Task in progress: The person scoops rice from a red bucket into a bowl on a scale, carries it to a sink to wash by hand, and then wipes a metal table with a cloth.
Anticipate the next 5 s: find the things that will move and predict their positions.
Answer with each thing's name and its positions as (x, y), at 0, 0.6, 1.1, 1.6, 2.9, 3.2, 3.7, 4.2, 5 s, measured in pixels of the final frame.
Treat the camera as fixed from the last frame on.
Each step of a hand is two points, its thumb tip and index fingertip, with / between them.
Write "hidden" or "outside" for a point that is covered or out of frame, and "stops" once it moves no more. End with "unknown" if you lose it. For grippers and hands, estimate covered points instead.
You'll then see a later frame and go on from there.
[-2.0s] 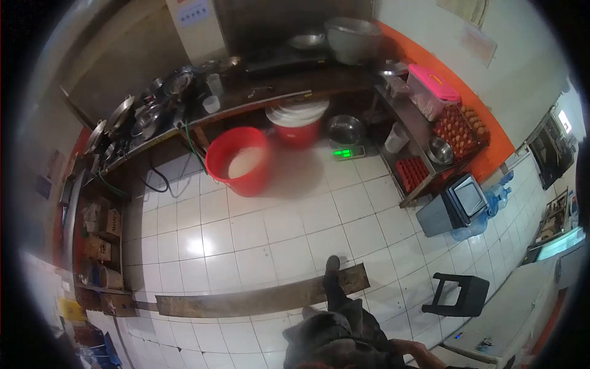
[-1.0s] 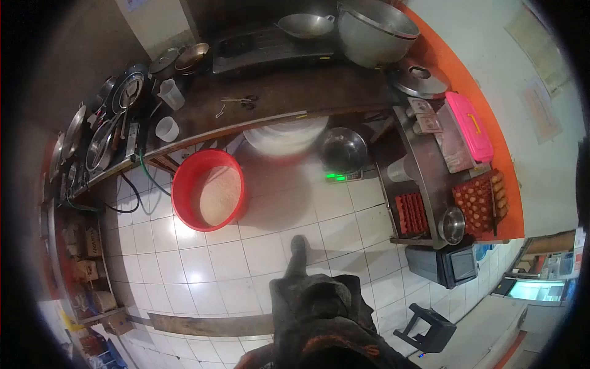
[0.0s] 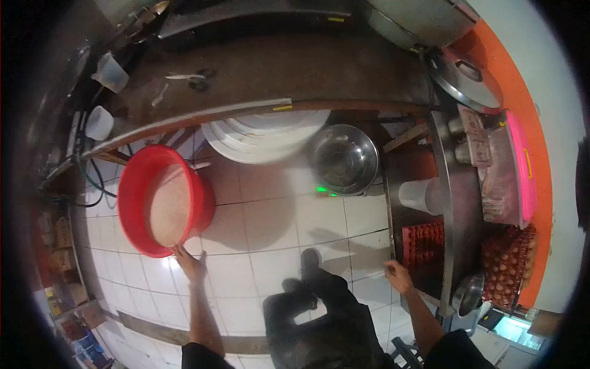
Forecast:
red rice bucket: (164, 201) (165, 201) (165, 198) (166, 196) (239, 241) (238, 230) (240, 226) (237, 223) (239, 219)
small white plastic scoop cup: (99, 124) (99, 124) (99, 124) (99, 124) (99, 124) (99, 124) (99, 124) (99, 124) (200, 237)
left hand: (203, 252)/(180, 241) (177, 225)/(168, 225) (184, 223)/(167, 225) (195, 224)/(173, 224) (214, 282)/(210, 282) (203, 254)/(197, 249) (197, 242)/(194, 241) (182, 236)/(175, 230) (179, 235)/(176, 236)
right hand: (385, 268)/(385, 263) (355, 204)/(364, 194) (356, 202)/(363, 193) (351, 204)/(358, 195) (245, 242)/(234, 229) (263, 263)/(242, 248) (225, 241)/(228, 234) (112, 160)/(100, 142) (211, 232)/(207, 231)

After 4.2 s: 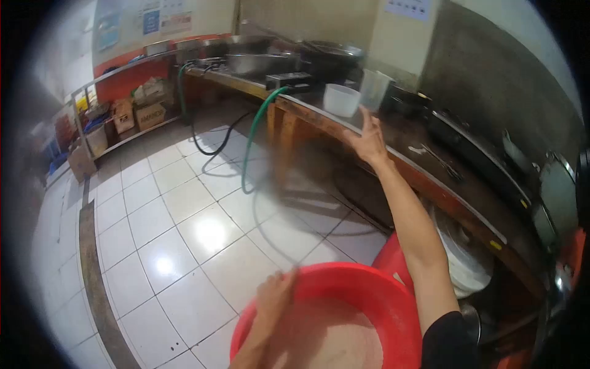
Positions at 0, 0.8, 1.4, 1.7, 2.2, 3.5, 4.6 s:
red rice bucket: (325, 327) (333, 329) (329, 349) stops
small white plastic scoop cup: (341, 101) (336, 305) (343, 353) (361, 325) (342, 357) (401, 366) (479, 332)
left hand: (292, 282)/(293, 267) (294, 276)/(284, 273) (273, 291)/(264, 273) (272, 294)/(261, 274) (275, 292)/(265, 276) (275, 295)/(264, 274) (277, 297)/(264, 276)
right hand: (346, 130)/(362, 103) (365, 312)/(361, 307) outside/(359, 343) (365, 344)/(374, 321) (349, 368)/(343, 344) outside/(415, 366) (478, 341)/(486, 326)

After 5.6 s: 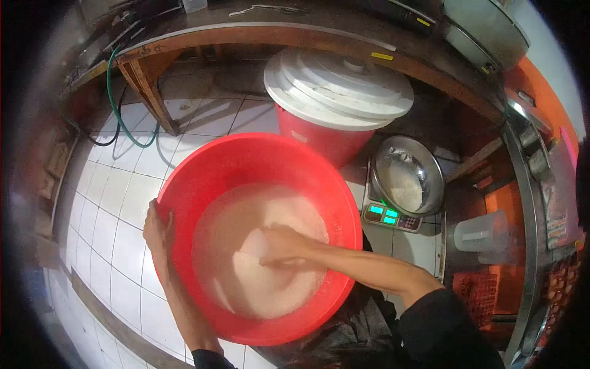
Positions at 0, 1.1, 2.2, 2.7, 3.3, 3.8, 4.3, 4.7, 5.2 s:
small white plastic scoop cup: (258, 249) (382, 176) (306, 168) (255, 259) (238, 252) (295, 227) (430, 161) (436, 156) (267, 183)
right hand: (268, 254)/(264, 229) (416, 183)/(395, 179) (323, 202)/(333, 152) (271, 272)/(256, 244) (262, 242)/(257, 226) (330, 223)/(317, 213) (440, 167)/(444, 163) (435, 174)/(442, 147) (293, 200)/(277, 167)

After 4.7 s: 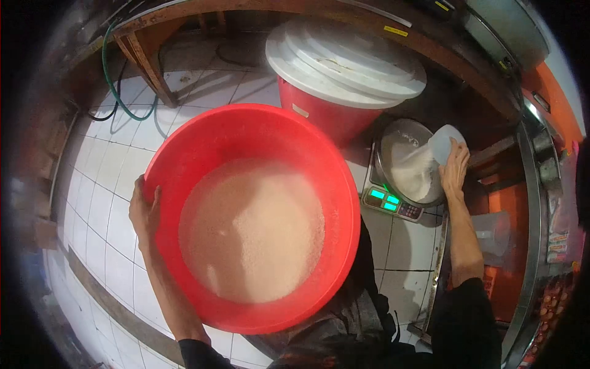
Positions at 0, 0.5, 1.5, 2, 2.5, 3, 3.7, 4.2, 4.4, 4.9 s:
small white plastic scoop cup: (446, 145) (257, 159) (251, 241) (310, 201) (441, 157) (451, 136) (235, 231) (234, 244) (232, 233) (403, 159)
right hand: (443, 164)/(453, 136) (286, 179)/(269, 141) (273, 230)/(259, 207) (352, 205)/(332, 186) (449, 163)/(460, 159) (444, 160)/(462, 134) (246, 246)/(236, 224) (251, 227)/(242, 211) (258, 222)/(252, 200) (437, 173)/(416, 162)

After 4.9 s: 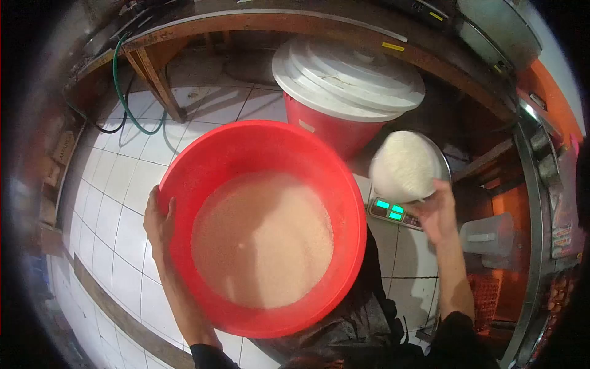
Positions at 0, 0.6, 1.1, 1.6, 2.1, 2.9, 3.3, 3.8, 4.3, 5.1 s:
small white plastic scoop cup: (404, 168) (453, 158) (273, 157) (262, 252) (243, 247) (437, 169) (444, 158) (443, 131) (370, 136) (258, 218)
left hand: (170, 197)/(158, 184) (171, 196)/(160, 183) (170, 195)/(158, 183) (169, 194)/(159, 183) (171, 195)/(157, 183) (171, 196)/(158, 184) (171, 195)/(158, 183) (170, 197)/(159, 184) (170, 196)/(159, 183) (168, 291)/(150, 281)
right hand: (435, 178)/(417, 170) (448, 173)/(465, 153) (296, 182)/(293, 140) (266, 258)/(257, 237) (269, 241)/(261, 218) (451, 180)/(450, 175) (442, 169)/(462, 149) (438, 152)/(467, 129) (381, 158)/(405, 122) (334, 265)/(342, 233)

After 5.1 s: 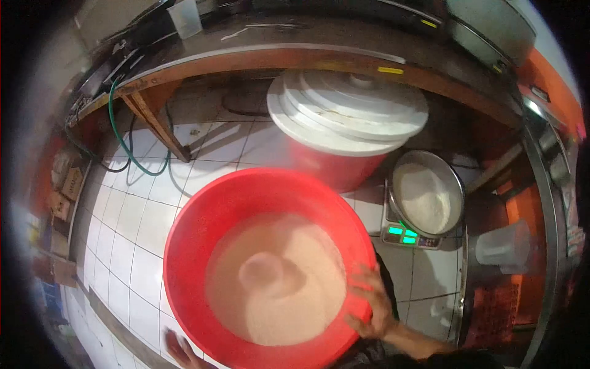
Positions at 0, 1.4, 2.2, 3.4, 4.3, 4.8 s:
red rice bucket: (270, 269) (217, 184) (251, 256) (226, 184) stops
white bucket lid: (353, 103) (357, 100) (204, 191) (201, 140) stops
steel mixing bowl: (427, 194) (427, 194) (427, 194) (427, 194) (419, 204) (412, 229)
left hand: (185, 337)/(168, 327) (187, 229)/(165, 226) (177, 252)/(160, 257) (239, 257)/(225, 257) (345, 235)/(344, 235) (372, 225)/(370, 234)
right hand: (343, 313)/(350, 283) (400, 106)/(400, 109) (268, 200)/(296, 184) (350, 258)/(350, 238) (445, 176)/(456, 168) (448, 212)/(451, 210)

